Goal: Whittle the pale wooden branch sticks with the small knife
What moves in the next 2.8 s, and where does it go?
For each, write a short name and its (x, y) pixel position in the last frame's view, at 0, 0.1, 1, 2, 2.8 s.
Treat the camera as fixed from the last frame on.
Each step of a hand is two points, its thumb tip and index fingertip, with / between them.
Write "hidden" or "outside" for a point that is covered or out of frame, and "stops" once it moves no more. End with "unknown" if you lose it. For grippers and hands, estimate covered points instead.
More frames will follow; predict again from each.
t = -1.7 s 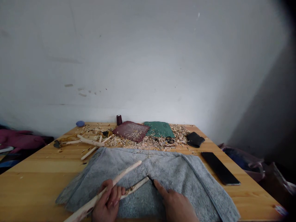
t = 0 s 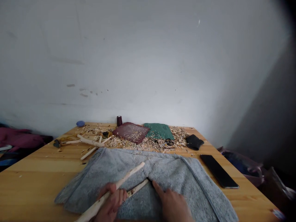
pale forked wooden branch: (109, 194) (106, 192) (103, 193) (101, 192) (103, 191)
small black and blue knife: hidden (157, 188) (151, 185) (157, 188) (151, 185)
left hand: (115, 191)/(113, 200) (112, 188)/(111, 199) (113, 186)/(110, 196) (111, 185)/(109, 194) (116, 185)/(113, 191)

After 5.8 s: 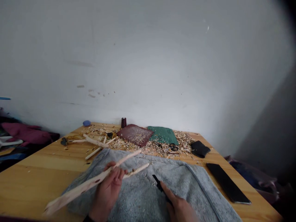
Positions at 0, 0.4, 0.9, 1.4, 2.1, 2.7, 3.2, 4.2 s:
pale forked wooden branch: (104, 175) (108, 174) (115, 177) (117, 177) (118, 179) (116, 177) stops
small black and blue knife: (162, 189) (158, 193) (170, 180) (166, 182) (164, 182) (166, 182) (164, 183) (167, 183)
left hand: (120, 170)/(115, 166) (121, 168)/(117, 166) (127, 171)/(124, 169) (129, 172)/(125, 170) (133, 173)/(129, 172) (130, 172)/(126, 170) stops
right hand: (173, 204)/(162, 183) (172, 203)/(158, 183) (180, 192)/(169, 174) (176, 195)/(164, 176) (169, 190)/(159, 177) (176, 192)/(165, 175) (175, 194)/(162, 178) (177, 194)/(165, 177)

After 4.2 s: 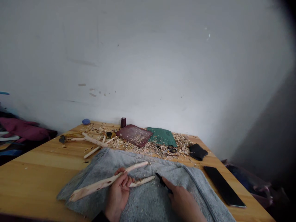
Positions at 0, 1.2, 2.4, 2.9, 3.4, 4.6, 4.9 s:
pale forked wooden branch: (114, 178) (122, 187) (114, 179) (118, 184) (113, 180) stops
small black and blue knife: (165, 184) (158, 179) (156, 181) (158, 182) (164, 187) (160, 186) (159, 186)
left hand: (128, 173)/(125, 171) (134, 182)/(131, 180) (130, 174)/(127, 173) (130, 180)/(128, 180) (128, 176)/(124, 172) stops
right hand: (174, 195)/(163, 178) (169, 192)/(158, 177) (169, 190)/(158, 178) (171, 195)/(158, 180) (175, 201)/(162, 181) unknown

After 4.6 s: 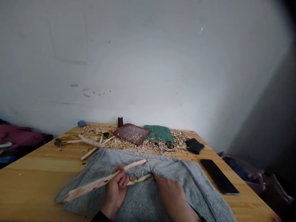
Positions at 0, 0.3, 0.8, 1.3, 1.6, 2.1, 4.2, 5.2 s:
pale forked wooden branch: (111, 177) (110, 178) (109, 178) (109, 178) (109, 177) (111, 178) hidden (107, 183)

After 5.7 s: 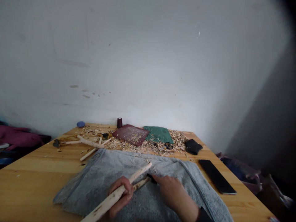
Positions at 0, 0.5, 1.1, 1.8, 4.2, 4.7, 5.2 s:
pale forked wooden branch: (120, 187) (134, 191) (103, 185) (104, 183) (111, 164) stops
small black and blue knife: (155, 181) (156, 186) (158, 185) (153, 182) (154, 172) (148, 166) (156, 171)
right hand: (165, 184)/(153, 178) (164, 193)/(152, 180) (169, 195)/(156, 178) (165, 190)/(153, 177) (160, 179)/(153, 165) (155, 171)/(148, 163) (162, 179)/(154, 165)

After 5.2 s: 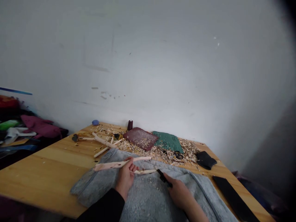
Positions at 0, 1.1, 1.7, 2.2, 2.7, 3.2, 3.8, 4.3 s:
pale forked wooden branch: (124, 163) (127, 163) (126, 164) (125, 164) (125, 163) (125, 164) (130, 161) (120, 160)
left hand: (134, 158)/(130, 161) (137, 161)/(133, 160) (136, 160)/(132, 161) (134, 159)/(131, 160) (136, 160)/(132, 160) (136, 162)/(133, 160) (140, 168)/(137, 158) (125, 153)/(124, 156)
right hand: (172, 189)/(164, 173) (175, 196)/(164, 181) (174, 192)/(164, 176) (173, 196)/(165, 177) (171, 188)/(163, 176) (171, 192)/(161, 176) (174, 190)/(167, 173) (173, 190)/(168, 173)

